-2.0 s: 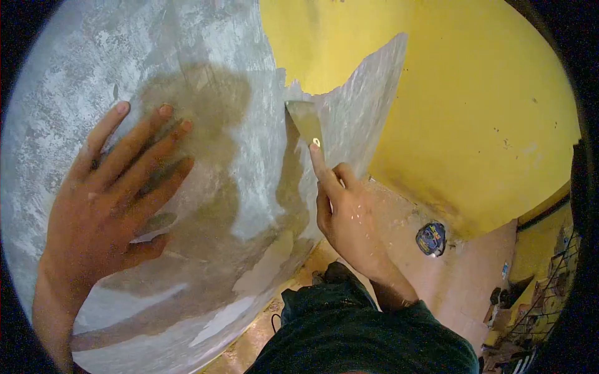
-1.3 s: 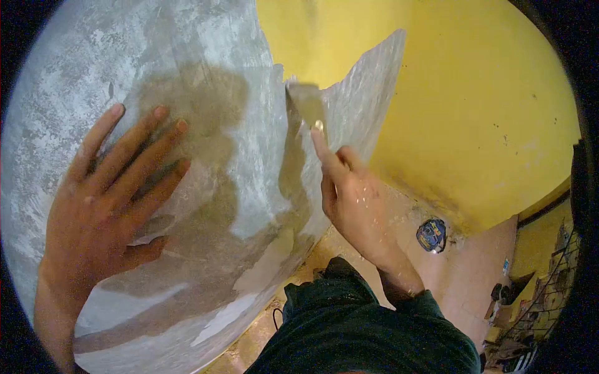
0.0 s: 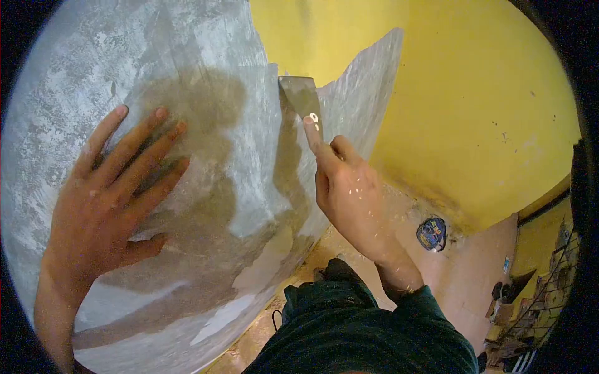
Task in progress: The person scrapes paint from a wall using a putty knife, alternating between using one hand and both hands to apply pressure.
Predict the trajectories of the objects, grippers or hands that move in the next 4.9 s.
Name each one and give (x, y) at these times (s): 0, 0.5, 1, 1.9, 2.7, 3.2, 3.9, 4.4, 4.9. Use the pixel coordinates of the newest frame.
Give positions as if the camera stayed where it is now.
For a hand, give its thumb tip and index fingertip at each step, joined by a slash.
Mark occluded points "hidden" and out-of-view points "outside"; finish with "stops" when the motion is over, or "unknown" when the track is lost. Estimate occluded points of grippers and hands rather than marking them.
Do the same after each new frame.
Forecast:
metal putty knife with wooden handle: (313, 123) (319, 113) (322, 125) (311, 119) (311, 118) (309, 120) (316, 101) (316, 98) (317, 110)
right hand: (331, 169)/(314, 124) (341, 156)/(324, 115) (334, 171)/(328, 126) (326, 159)/(312, 119) (327, 161)/(313, 118) (323, 163)/(307, 116) (327, 141)/(315, 91) (330, 139)/(314, 87) (334, 150)/(313, 103)

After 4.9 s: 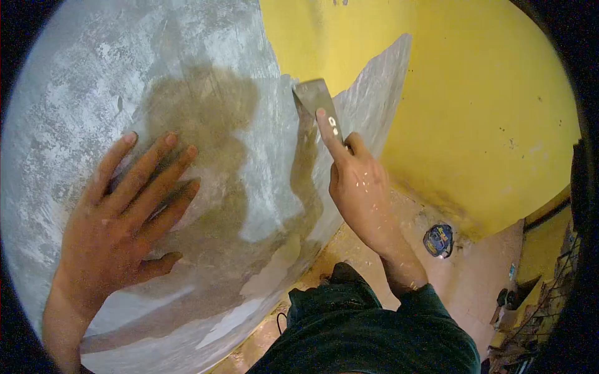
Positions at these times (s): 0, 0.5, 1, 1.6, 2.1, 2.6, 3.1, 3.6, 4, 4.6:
metal putty knife with wooden handle: (329, 124) (333, 122) (328, 128) (407, 172) (344, 193) (330, 161) (330, 157) (331, 153) (329, 143) (332, 151)
left hand: (163, 260)/(192, 192) (164, 264)/(191, 189) (169, 242)/(185, 175) (322, 173)/(324, 147) (327, 177)/(324, 194) (323, 144)/(323, 168) (316, 133)/(329, 164) (318, 133)/(328, 165) (315, 126)/(322, 159) (317, 126)/(326, 158)
right hand: (346, 165)/(326, 117) (345, 160)/(328, 111) (342, 167)/(325, 120) (393, 187)/(404, 162) (362, 219)/(357, 190) (349, 176)/(331, 175) (352, 174)/(339, 164) (355, 171)/(340, 163) (354, 160)/(338, 154) (356, 167)/(341, 160)

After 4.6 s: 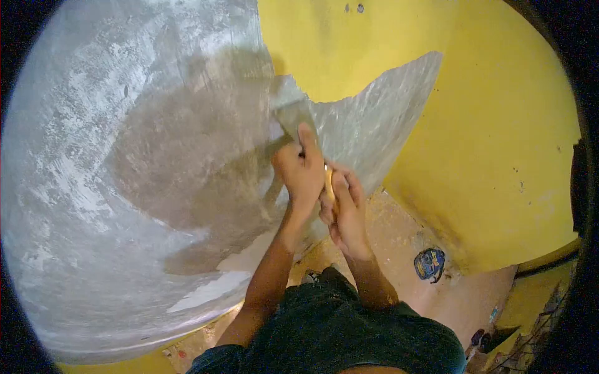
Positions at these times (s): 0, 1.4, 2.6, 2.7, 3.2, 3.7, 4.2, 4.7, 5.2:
metal putty knife with wooden handle: (317, 153) (317, 137) (317, 123) (327, 135) (319, 145) (331, 156) (332, 146) stops
left hand: (306, 128)/(312, 159) (304, 107)/(309, 150) (306, 91)/(303, 135) (321, 100)/(316, 145) (311, 118)/(312, 152) (321, 125)/(323, 158) (323, 117)/(326, 153) (320, 120)/(323, 153) (322, 123)/(324, 157)
right hand: (337, 174)/(326, 164) (342, 159)/(326, 152) (342, 147)/(324, 139) (350, 165)/(333, 156) (336, 166)/(324, 159) (349, 175)/(335, 168) (351, 164)/(337, 158) stops

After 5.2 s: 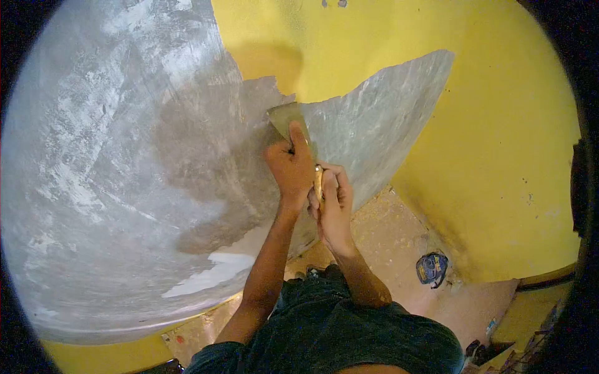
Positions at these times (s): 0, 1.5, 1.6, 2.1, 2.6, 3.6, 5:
metal putty knife with wooden handle: (309, 151) (305, 145) (307, 153) (302, 143) (298, 140) (300, 128) (304, 121)
left hand: (299, 125)/(302, 159) (294, 117)/(294, 152) (296, 122)/(296, 157) (291, 116)/(295, 156) (287, 107)/(288, 148) (292, 100)/(295, 139) (293, 87)/(295, 130)
right hand: (327, 172)/(316, 163) (321, 165)/(311, 158) (323, 177)/(314, 170) (323, 165)/(311, 159) (316, 163)/(302, 157) (318, 159)/(307, 151) (325, 147)/(310, 142)

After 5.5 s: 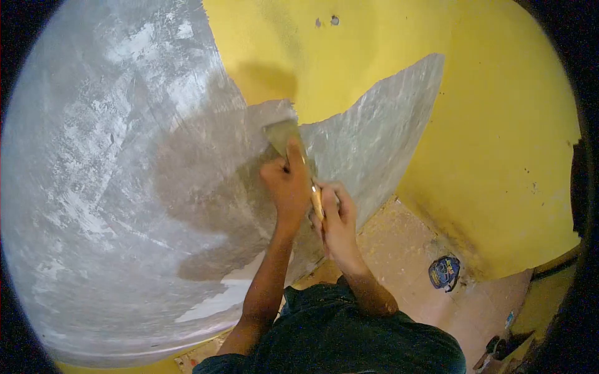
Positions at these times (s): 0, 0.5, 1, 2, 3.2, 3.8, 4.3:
metal putty knife with wooden handle: (305, 168) (317, 158) (315, 152) (315, 174) (317, 169) (317, 166) (319, 164)
left hand: (297, 136)/(300, 173) (306, 124)/(306, 165) (306, 120)/(310, 159) (307, 146)/(308, 180) (308, 148)/(311, 177) (306, 141)/(309, 171) (311, 140)/(315, 173)
right hand: (326, 186)/(315, 187) (337, 176)/(323, 174) (332, 172)/(319, 167) (330, 193)/(320, 191) (335, 190)/(326, 184) (333, 185)/(326, 187) (338, 182)/(329, 181)

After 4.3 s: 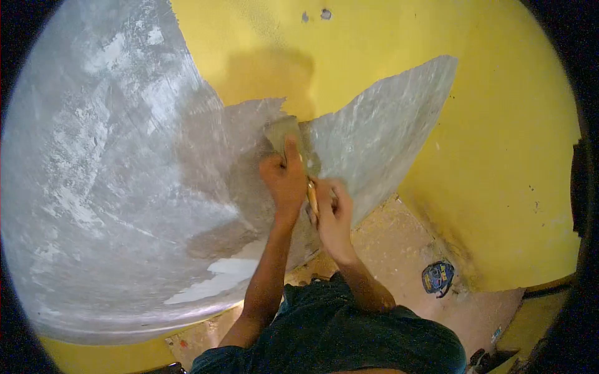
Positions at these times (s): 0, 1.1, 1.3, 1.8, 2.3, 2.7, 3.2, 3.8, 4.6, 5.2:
metal putty knife with wooden handle: (301, 166) (307, 170) (304, 158) (303, 145) (305, 159) (307, 144) (304, 151) (321, 165) (300, 152) (308, 150)
left hand: (295, 141)/(297, 175) (297, 131)/(301, 164) (296, 127)/(298, 161) (295, 114)/(295, 152) (299, 124)/(299, 161) (301, 111)/(299, 149) (299, 119)/(295, 155) (320, 135)/(308, 166) (109, 189)/(98, 175) (128, 193)/(124, 178)
right hand: (320, 186)/(312, 184) (323, 190)/(314, 187) (322, 177)/(312, 176) (318, 163)/(309, 160) (324, 177)/(313, 181) (325, 160)/(314, 165) (322, 166)/(312, 172) (317, 195)/(320, 168) (297, 167)/(298, 142) (310, 168)/(307, 137)

